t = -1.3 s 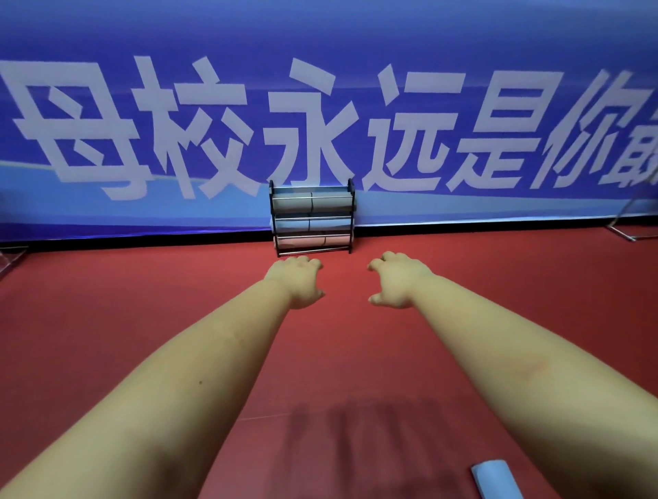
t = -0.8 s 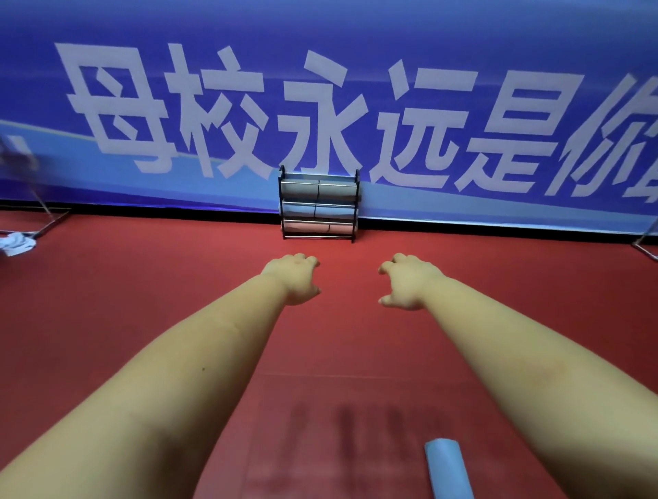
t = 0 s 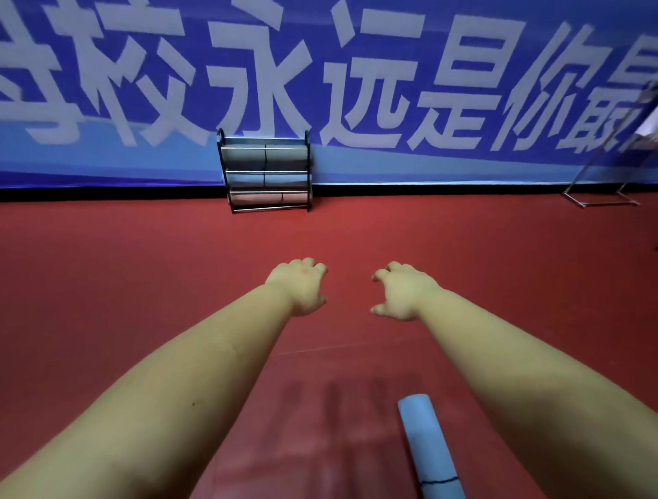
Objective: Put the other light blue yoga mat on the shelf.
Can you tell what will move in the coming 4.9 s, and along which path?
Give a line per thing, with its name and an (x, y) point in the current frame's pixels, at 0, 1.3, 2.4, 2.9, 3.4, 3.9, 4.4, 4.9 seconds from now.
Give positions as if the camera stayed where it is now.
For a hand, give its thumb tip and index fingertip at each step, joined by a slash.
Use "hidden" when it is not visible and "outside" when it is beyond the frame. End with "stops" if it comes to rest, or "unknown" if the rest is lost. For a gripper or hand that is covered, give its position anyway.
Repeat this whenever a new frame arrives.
light blue rolled yoga mat: (432, 453) (432, 453) outside outside outside outside outside (380, 305)
left hand: (328, 291)/(325, 263) (420, 484)/(428, 455) outside/(403, 472) outside/(361, 475) outside/(362, 459) outside/(364, 492) outside (332, 344)/(335, 289)
right hand: (369, 306)/(373, 273) outside/(436, 481) outside/(411, 489) outside/(377, 484) outside/(393, 470) outside outside (404, 345)/(401, 291)

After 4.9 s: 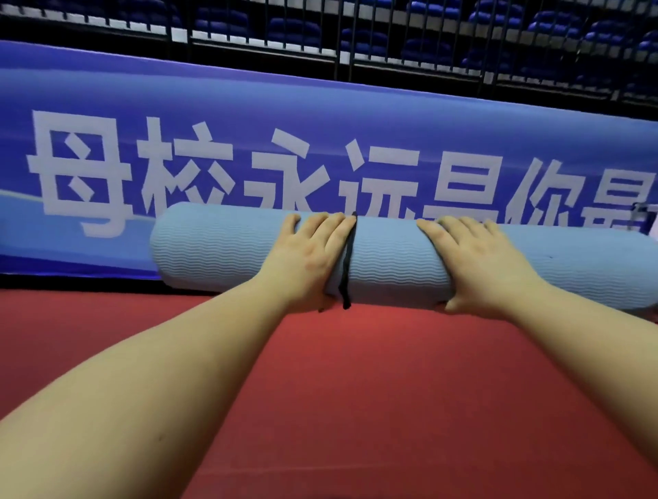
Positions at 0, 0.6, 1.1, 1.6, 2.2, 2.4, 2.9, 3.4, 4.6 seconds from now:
light blue rolled yoga mat: (395, 261) outside outside (362, 76) (307, 147) (298, 154) (292, 160) (277, 168) (282, 210)
left hand: (332, 314)/(337, 226) outside outside (331, 98)/(333, 50) (281, 169)/(283, 146) (277, 168)/(281, 146) (277, 170)/(281, 154) (267, 174)/(269, 159) (273, 217)/(275, 209)
right hand: (434, 312)/(419, 222) (407, 5)/outside (360, 40)/outside (386, 109)/(375, 68) (322, 162)/(316, 137) (311, 169)/(307, 146) (303, 172)/(301, 154) (287, 178)/(285, 164) (290, 217)/(289, 208)

